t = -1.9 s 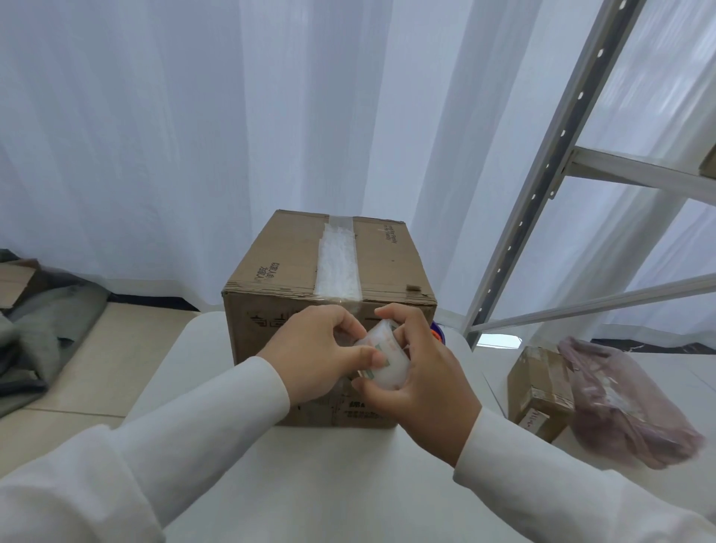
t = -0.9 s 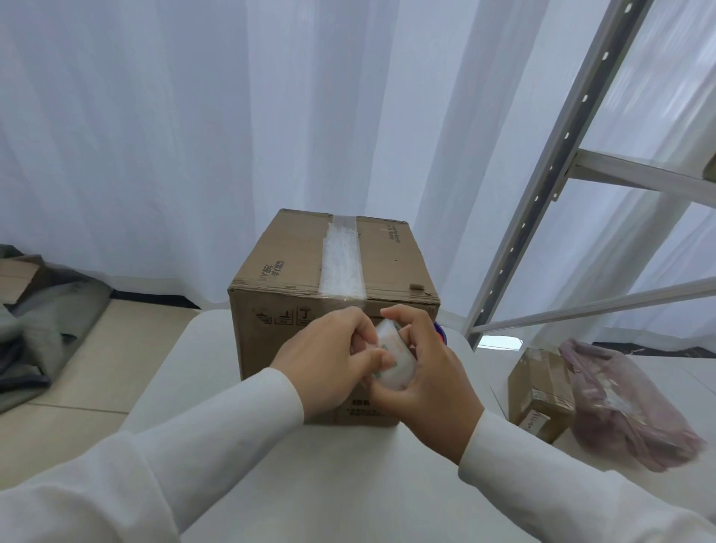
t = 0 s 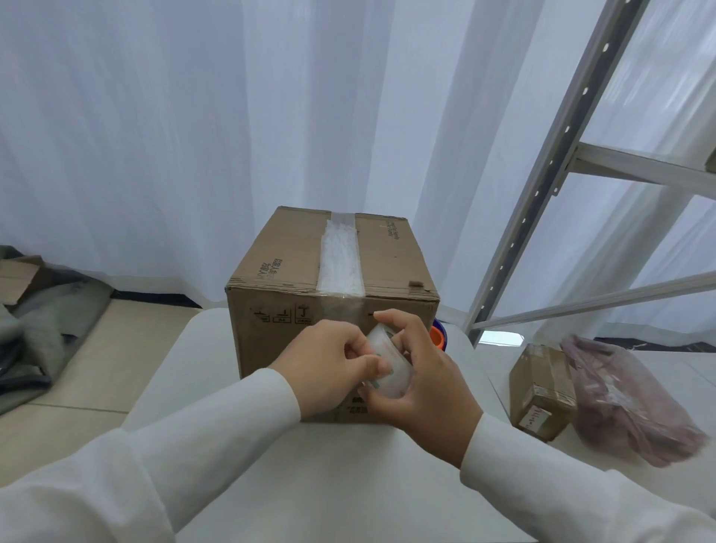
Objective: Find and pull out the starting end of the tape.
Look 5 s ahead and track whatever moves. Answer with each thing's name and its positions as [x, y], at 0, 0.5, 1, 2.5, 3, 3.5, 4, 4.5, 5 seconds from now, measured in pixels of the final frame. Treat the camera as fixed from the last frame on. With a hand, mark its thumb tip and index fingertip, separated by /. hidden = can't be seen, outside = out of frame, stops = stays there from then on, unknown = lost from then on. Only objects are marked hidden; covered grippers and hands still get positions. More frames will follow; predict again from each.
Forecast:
clear packing tape roll: [388, 362] [388, 374] [380, 399] [348, 398] [365, 373] [348, 378] [343, 367] stops
left hand: [391, 361]/[377, 360] [384, 348]/[390, 336] [392, 342]/[385, 372] [368, 313]/[352, 358] [351, 293]/[351, 336] [355, 292]/[351, 339] [340, 281]/[335, 323] [337, 274]/[335, 321] [339, 275]/[336, 320]
right hand: [352, 385]/[372, 313] [379, 401]/[380, 306] [397, 371]/[374, 357] [340, 389]/[346, 363] [397, 373]/[347, 339] [366, 373]/[343, 347] [386, 372]/[347, 319] [395, 378]/[345, 337] [389, 377]/[348, 339]

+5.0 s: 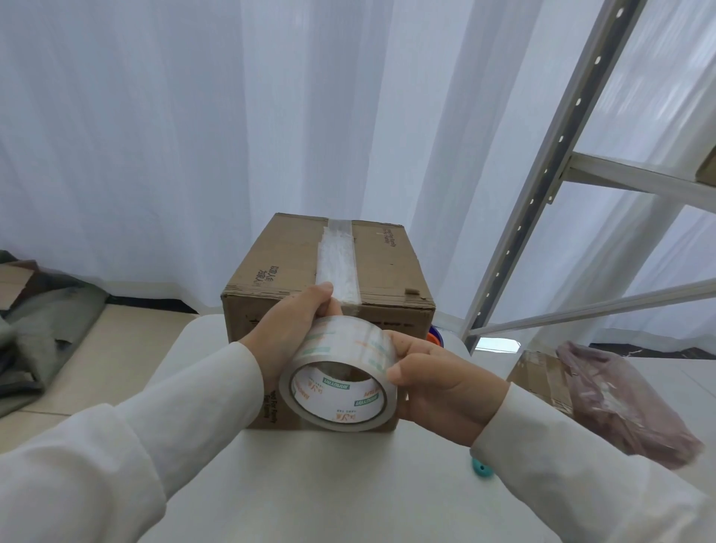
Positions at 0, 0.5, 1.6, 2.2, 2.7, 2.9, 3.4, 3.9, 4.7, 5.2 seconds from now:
clear packing tape roll: [339, 374] [340, 373] [379, 391] [390, 397] [398, 394] [402, 397] [400, 378] [401, 388] [404, 387] [408, 393]
left hand: [335, 283]/[332, 329] [335, 281]/[332, 328] [377, 394]/[391, 344] [389, 378]/[375, 384] [392, 379]/[380, 374] [390, 381]/[376, 384] [396, 374]/[386, 352] [412, 371]/[392, 359] [411, 373]/[390, 348] [414, 378]/[390, 363]
right hand: [384, 387]/[344, 347] [384, 394]/[345, 348] [389, 369]/[385, 365] [392, 377]/[400, 371] [395, 362]/[397, 355] [395, 363]/[393, 361] [403, 343]/[396, 347] [406, 353]/[397, 355] [406, 357]/[400, 355] [409, 365]/[400, 363]

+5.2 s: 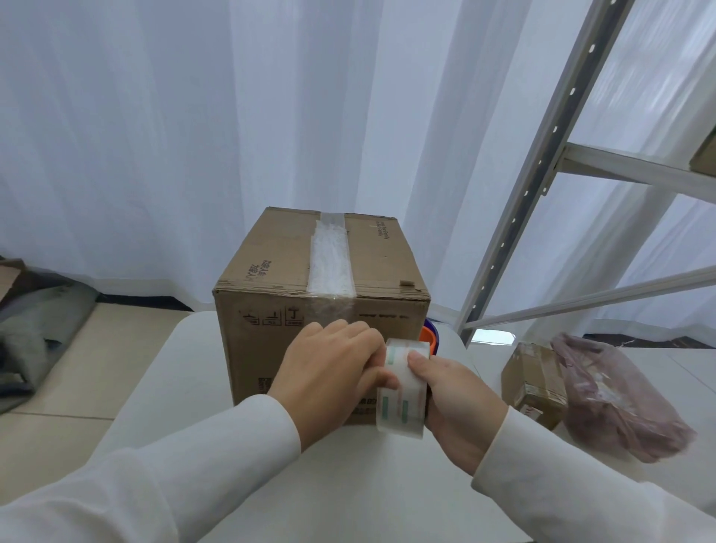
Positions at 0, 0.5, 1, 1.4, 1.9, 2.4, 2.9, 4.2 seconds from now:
clear packing tape roll: [403, 387] [401, 385] [404, 401] [412, 397] [413, 408] [447, 404] [431, 406] [431, 406]
small teal box cutter: [478, 454] [478, 454] [478, 454] [478, 454] [478, 454] [478, 454] [478, 454] [394, 449]
left hand: [409, 372]/[384, 357] [404, 368]/[382, 348] [414, 381]/[386, 370] [417, 374]/[399, 349] [420, 378]/[385, 382] [378, 383]/[351, 384] [328, 320]/[329, 314] [303, 316]/[313, 280]
right hand: [404, 359]/[395, 357] [403, 356]/[396, 356] [408, 364]/[397, 365] [414, 362]/[403, 360] [416, 366]/[404, 363] [429, 384]/[430, 398] [431, 393]/[448, 373] [389, 450]/[383, 427]

